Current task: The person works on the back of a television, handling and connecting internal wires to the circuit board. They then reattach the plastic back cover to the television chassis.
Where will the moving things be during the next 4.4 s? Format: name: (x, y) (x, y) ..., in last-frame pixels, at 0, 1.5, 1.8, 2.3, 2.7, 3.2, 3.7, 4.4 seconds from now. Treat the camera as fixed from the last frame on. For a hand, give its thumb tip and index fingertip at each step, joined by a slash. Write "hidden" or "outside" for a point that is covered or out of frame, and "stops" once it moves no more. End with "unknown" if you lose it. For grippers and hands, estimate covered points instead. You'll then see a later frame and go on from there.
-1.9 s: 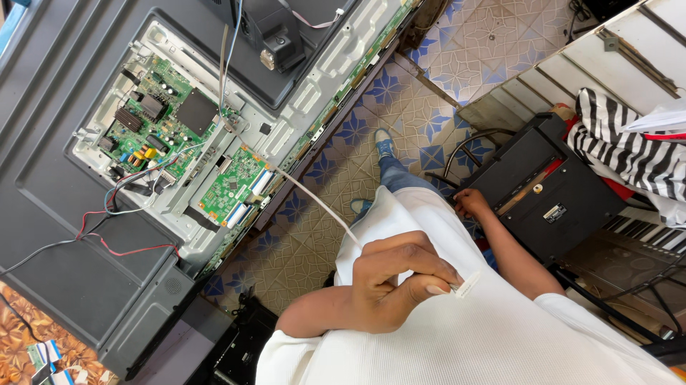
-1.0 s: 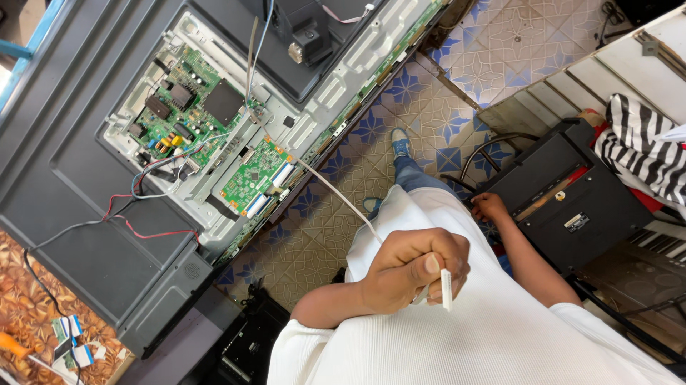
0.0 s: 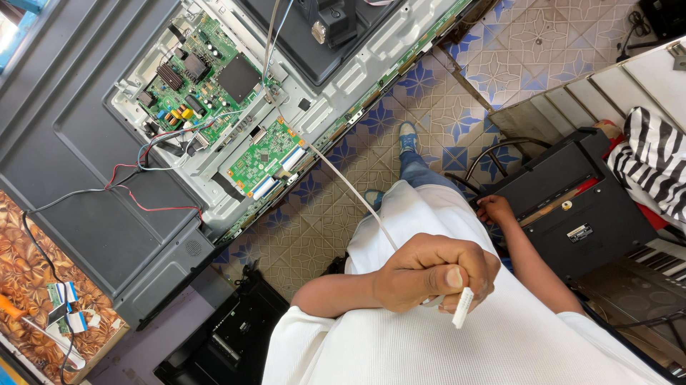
gray cable with white connector: (358, 196) (353, 171) (350, 175) (355, 174) (354, 174) (363, 187) (355, 195) (365, 196)
left hand: (463, 282)/(477, 301) (466, 186)/(463, 182) (454, 184)/(455, 194) (442, 187)/(445, 203) (433, 188)/(439, 200) (443, 232)/(451, 245) (445, 285)/(445, 277) (458, 303)/(460, 286)
right hand: (479, 204)/(473, 206) (470, 172)/(460, 177) (470, 173)/(454, 185) (505, 151)/(486, 170) (514, 164)/(491, 190) (484, 233)/(462, 238) (491, 286)/(481, 273) (482, 310)/(476, 285)

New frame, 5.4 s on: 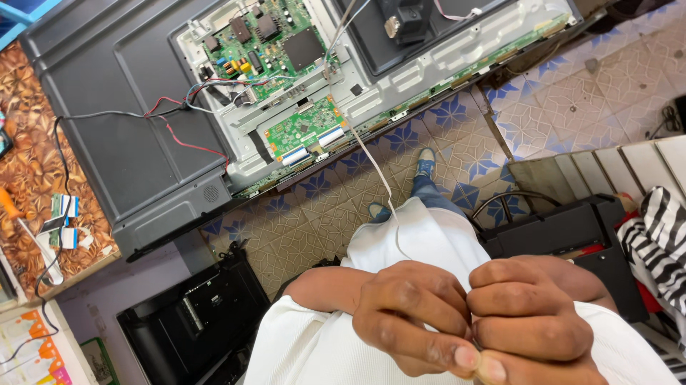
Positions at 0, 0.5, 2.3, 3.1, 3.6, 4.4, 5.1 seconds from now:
gray cable with white connector: (384, 182) (380, 192) (369, 192) (381, 189) (377, 190) (368, 192) (363, 198)
left hand: (474, 366)/(465, 357) outside outside outside/(476, 382) (454, 380)/outside (415, 381)/outside (443, 374)/(442, 344)
right hand: (483, 338)/(490, 351) (476, 376)/outside (459, 340)/(484, 358) (514, 313)/(519, 338) (472, 345)/(487, 369) (461, 349)/(472, 380) (454, 366)/(474, 356)

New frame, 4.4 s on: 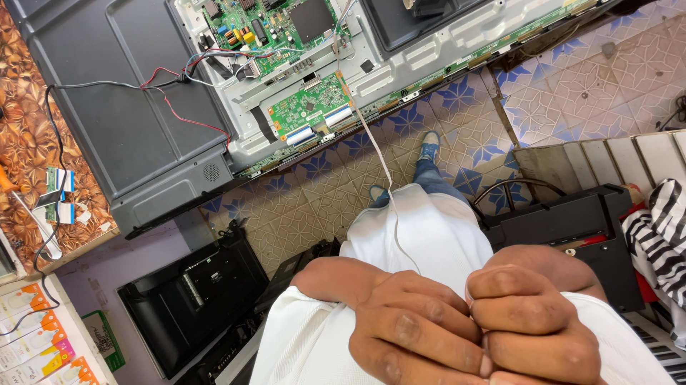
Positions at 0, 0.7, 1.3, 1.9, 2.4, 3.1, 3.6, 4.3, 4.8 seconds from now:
left hand: (436, 373)/(472, 384) (473, 371)/(469, 338) (438, 381)/outside (421, 384)/outside (424, 379)/outside (415, 382)/outside (417, 375)/outside (430, 377)/outside (473, 369)/(475, 362)
right hand: (480, 341)/(489, 372) (476, 359)/(499, 350) (494, 315)/(507, 330) (446, 345)/(473, 339) (440, 348)/(467, 335) (435, 349)/(466, 336) (515, 341)/(531, 336) (492, 344)/(497, 366) (479, 366)/(505, 365)

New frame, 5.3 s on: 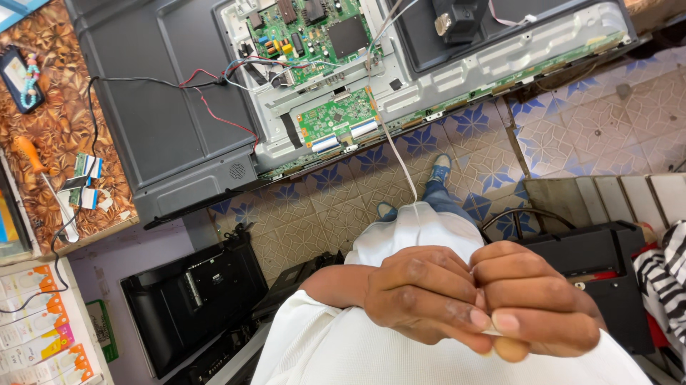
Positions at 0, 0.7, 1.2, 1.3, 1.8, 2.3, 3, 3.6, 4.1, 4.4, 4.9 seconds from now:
gray cable with white connector: (409, 180) (385, 187) (378, 192) (378, 191) (376, 194) (378, 193) (362, 205) (330, 208) (286, 178) (280, 161) (240, 125)
left hand: (492, 349)/(479, 320) (490, 323)/(473, 298) (468, 322)/(448, 287) (458, 322)/(440, 288) outside/(433, 340) outside/(418, 352) outside/(411, 379) (387, 361)/(392, 368) (320, 330)/(327, 330) (267, 296)/(290, 297) (231, 231)/(239, 229)
right hand: (504, 350)/(503, 321) (492, 316)/(487, 288) (500, 317)/(472, 275) (492, 317)/(469, 273) (466, 365)/(469, 344) (436, 374)/(445, 364) outside/(441, 382) (415, 367)/(418, 350) (380, 306)/(394, 308) (365, 275)/(376, 288) (286, 223)/(289, 228)

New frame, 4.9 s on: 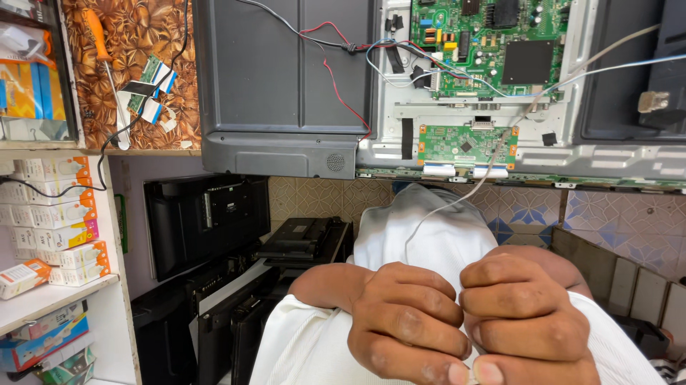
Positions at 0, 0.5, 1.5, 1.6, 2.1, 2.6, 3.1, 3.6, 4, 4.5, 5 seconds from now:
gray cable with white connector: (452, 203) (425, 153) (376, 141) (366, 152) (345, 159) (381, 160) (397, 153) (410, 156) (464, 144) (479, 144) (442, 182)
left hand: (451, 375)/(456, 373) (454, 289)/(451, 272) (307, 209)/(312, 196) (297, 218)/(302, 201) (287, 273)/(289, 246) (391, 283)/(402, 275) (378, 282)/(369, 279) (401, 288)/(408, 262) (434, 197)/(430, 177) (431, 176)/(439, 171) (429, 165)/(443, 169)
right hand: (492, 365)/(485, 364) (439, 283)/(481, 273) (363, 211)/(355, 201) (353, 214)/(350, 211) (306, 277)/(309, 275) (431, 299)/(433, 296) (405, 289)/(406, 287) (420, 293)/(436, 285) (450, 192)/(443, 179) (450, 183)/(442, 173) (451, 179)/(452, 172)

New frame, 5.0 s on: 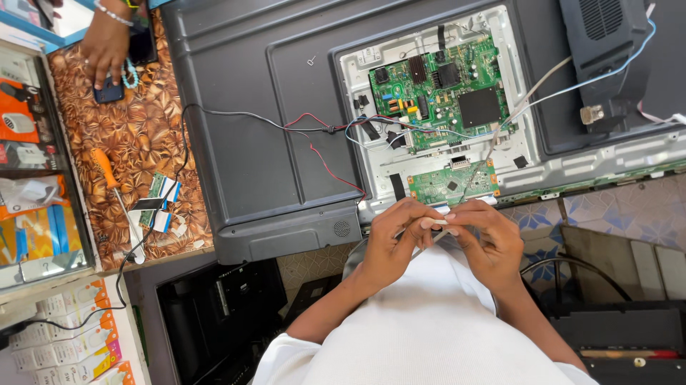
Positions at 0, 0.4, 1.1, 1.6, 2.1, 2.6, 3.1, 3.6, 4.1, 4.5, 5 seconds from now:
gray cable with white connector: (442, 234) (416, 244) (395, 246) (403, 238) (404, 236) (407, 237) (398, 234) (392, 242) (412, 235) (417, 232) (417, 232)
left hand: (426, 223)/(439, 223) (428, 211)/(432, 203) (419, 184)/(422, 175) (421, 161)/(426, 154) (416, 161)/(421, 155) (424, 161)/(430, 154) (419, 162)/(430, 155) (416, 165)/(429, 157) (409, 190)/(415, 169) (396, 217)/(381, 201) (402, 213)/(391, 220)
right hand: (449, 230)/(448, 223) (449, 207)/(447, 202) (438, 186)/(438, 180) (440, 159)/(438, 158) (441, 146)/(446, 148) (442, 145)/(446, 146) (447, 145)/(450, 145) (446, 142)/(450, 146) (483, 144)/(484, 143) (542, 166)/(546, 166) (584, 100)/(660, 68)

